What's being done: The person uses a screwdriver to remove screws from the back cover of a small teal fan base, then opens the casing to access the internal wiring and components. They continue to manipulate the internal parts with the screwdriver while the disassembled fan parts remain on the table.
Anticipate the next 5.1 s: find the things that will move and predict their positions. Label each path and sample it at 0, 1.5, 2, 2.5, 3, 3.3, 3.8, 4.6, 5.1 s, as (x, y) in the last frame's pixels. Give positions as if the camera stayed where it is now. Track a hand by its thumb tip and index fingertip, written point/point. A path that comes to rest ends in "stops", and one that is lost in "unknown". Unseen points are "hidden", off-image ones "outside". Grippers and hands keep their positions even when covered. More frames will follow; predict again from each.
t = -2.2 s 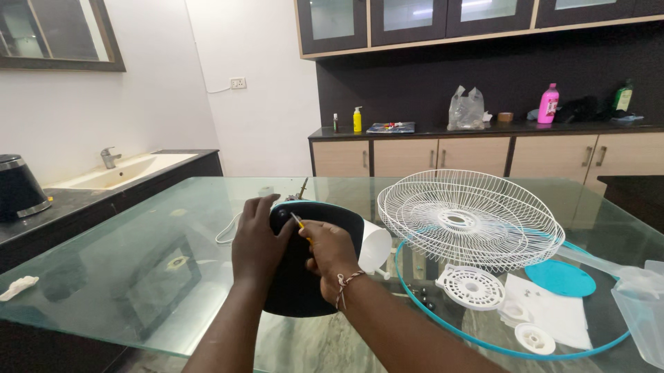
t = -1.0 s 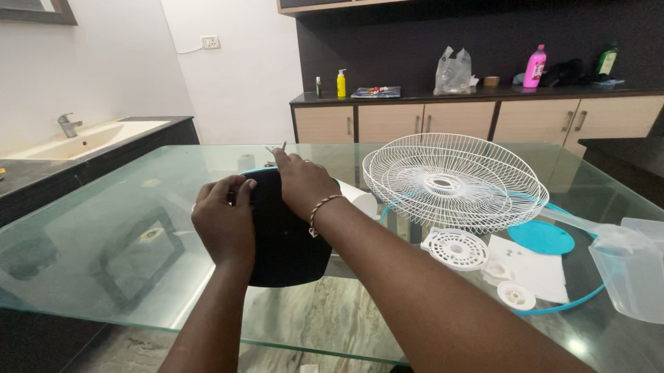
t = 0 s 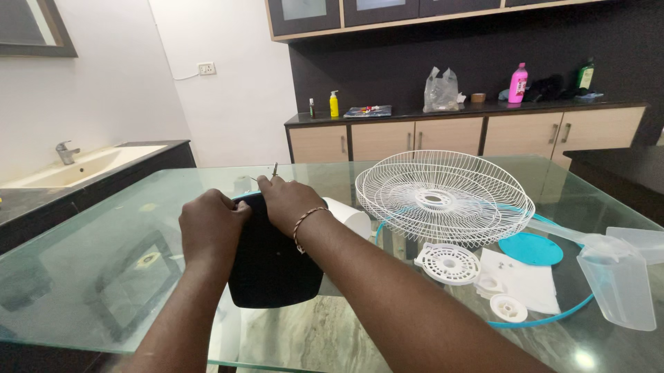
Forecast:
yellow-handled screwdriver: (256, 180) (256, 179) (255, 180) (255, 179) (255, 178) (254, 177) (257, 179) (382, 221) (416, 261)
teal fan base: (247, 195) (247, 193) (243, 194) (241, 194) (246, 192) (244, 193) (245, 193) (279, 195) (279, 195)
small metal screw: (238, 207) (230, 207) (237, 208) (234, 207) (239, 207) (235, 206) (221, 155) hidden hidden
left hand: (246, 205)/(235, 211) (239, 202)/(230, 204) (230, 205)/(233, 210) (240, 205)/(240, 210) (243, 207)/(234, 215) (240, 205)/(232, 207) (227, 157)/(223, 159) (379, 238)/(370, 234) (409, 274)/(403, 269)
right hand: (274, 194)/(264, 179) (273, 192)/(266, 180) (271, 194)/(263, 179) (272, 192)/(264, 178) (273, 193)/(265, 178) (273, 193)/(264, 178) (275, 192)/(263, 178) (378, 229)/(375, 207) (406, 265)/(407, 272)

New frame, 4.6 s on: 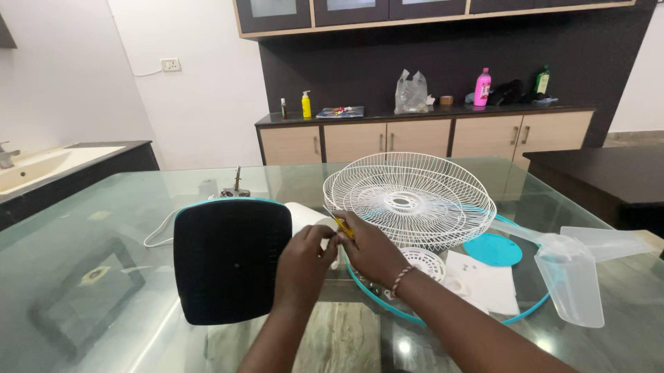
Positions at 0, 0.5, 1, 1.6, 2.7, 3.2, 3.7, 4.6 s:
yellow-handled screwdriver: (341, 225) (378, 263) (375, 262) (373, 270) (369, 257) (308, 232) (261, 215) (302, 223)
white round slotted motor cover: (420, 264) (420, 264) (427, 266) (434, 267) (435, 269) (418, 265) stops
left hand: (339, 242)/(330, 238) (369, 277)/(363, 272) (371, 286)/(367, 279) (374, 293)/(370, 284) (352, 285)/(353, 280) (323, 276)/(317, 262) (214, 219)/(203, 197) (196, 265)/(173, 258)
right hand: (338, 234)/(335, 212) (367, 268)/(369, 274) (373, 274)/(374, 276) (373, 283)/(377, 270) (367, 273)/(368, 263) (314, 242)/(302, 223) (271, 219)/(258, 190) (287, 228)/(289, 204)

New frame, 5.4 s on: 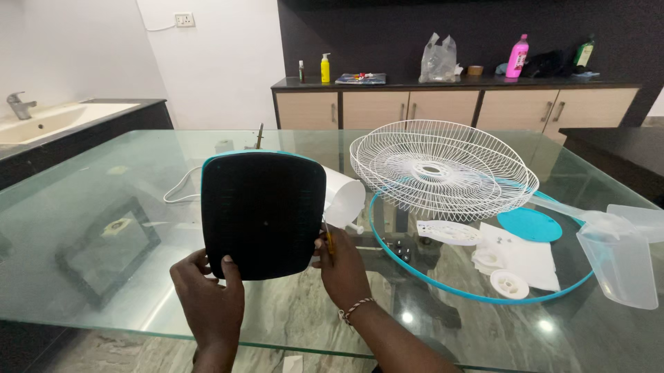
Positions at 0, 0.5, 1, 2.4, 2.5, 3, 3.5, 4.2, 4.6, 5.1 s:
yellow-handled screwdriver: (329, 239) (329, 240) (328, 247) (297, 258) (298, 257) (302, 258) (299, 257) (303, 252) (308, 238) (309, 232)
black vented base cover: (262, 217) (261, 220) (252, 225) (133, 241) (88, 246) (51, 228) (148, 261) (139, 266) stops
teal fan base: (254, 152) (254, 152) (254, 152) (254, 152) (254, 152) (254, 152) (254, 152) (254, 152) (254, 152) (265, 213)
left hand: (230, 258)/(207, 256) (227, 256)/(206, 260) (219, 255)/(202, 259) (69, 284)/(95, 277) (37, 298)/(65, 287) (47, 275)/(24, 278) (172, 276)/(173, 267) (184, 250)/(165, 243) (239, 167)/(221, 138) (286, 193)/(277, 150)
right hand: (318, 240)/(317, 226) (318, 237)/(319, 226) (313, 241)/(315, 230) (284, 262)/(282, 232) (286, 261)/(283, 232) (287, 259)/(285, 233) (286, 257)/(288, 233) (301, 268)/(304, 245) (313, 255)/(313, 238) (310, 244)/(313, 230)

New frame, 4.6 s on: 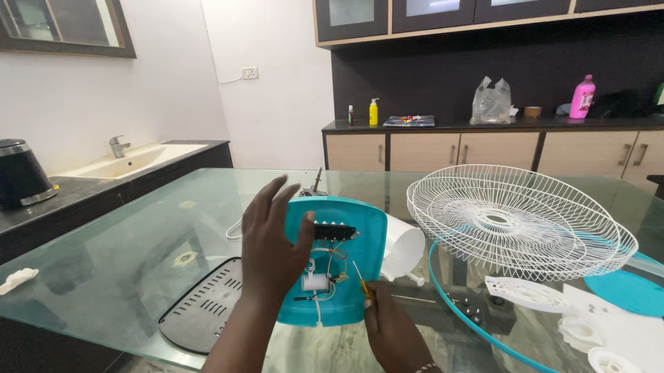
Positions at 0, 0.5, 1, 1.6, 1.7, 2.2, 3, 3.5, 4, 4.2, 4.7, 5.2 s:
yellow-handled screwdriver: (364, 286) (365, 280) (363, 262) (363, 262) (363, 261) (363, 262) (364, 258) (369, 266) (358, 248) (355, 242) (356, 243) (362, 260)
left hand: (308, 215)/(294, 188) (347, 240)/(339, 197) (344, 245)/(340, 204) (346, 245)/(338, 202) (346, 244)/(338, 201) (344, 244)/(337, 202) (348, 245)/(341, 203) stops
right hand: (369, 305)/(369, 287) (366, 294)/(369, 278) (363, 276)/(359, 243) (363, 273)/(357, 243) (363, 271)/(358, 242) (362, 271)/(356, 241) (363, 266)/(359, 240) (364, 256)/(356, 253) (354, 246)/(349, 241) (350, 258)/(348, 251) (346, 258)/(349, 257) (355, 250)/(353, 241)

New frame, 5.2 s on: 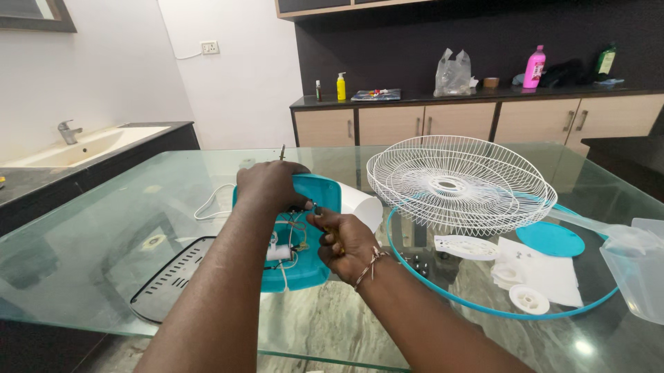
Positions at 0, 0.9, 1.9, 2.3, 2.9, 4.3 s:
yellow-handled screwdriver: (324, 227) (335, 241) (316, 209) (331, 238) (316, 208) (328, 241)
right hand: (316, 218)/(315, 210) (318, 211)/(311, 215) (323, 223)/(321, 222) (320, 214)/(314, 209) (318, 222)/(315, 218) (319, 216)/(314, 215)

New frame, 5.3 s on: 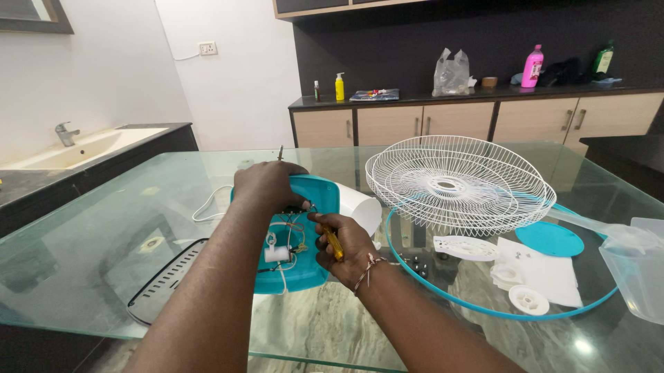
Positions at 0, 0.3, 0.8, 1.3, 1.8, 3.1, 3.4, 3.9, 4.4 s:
yellow-handled screwdriver: (333, 240) (333, 241) (332, 239) (331, 240) (333, 242) (332, 239) (315, 213) stops
right hand: (317, 218)/(310, 215) (317, 218)/(311, 215) (316, 217)/(311, 215) (316, 217)/(310, 215) (317, 219)/(310, 217) (318, 218)/(311, 216) (315, 217)/(318, 224) (317, 219)/(322, 225) (325, 222)/(318, 223)

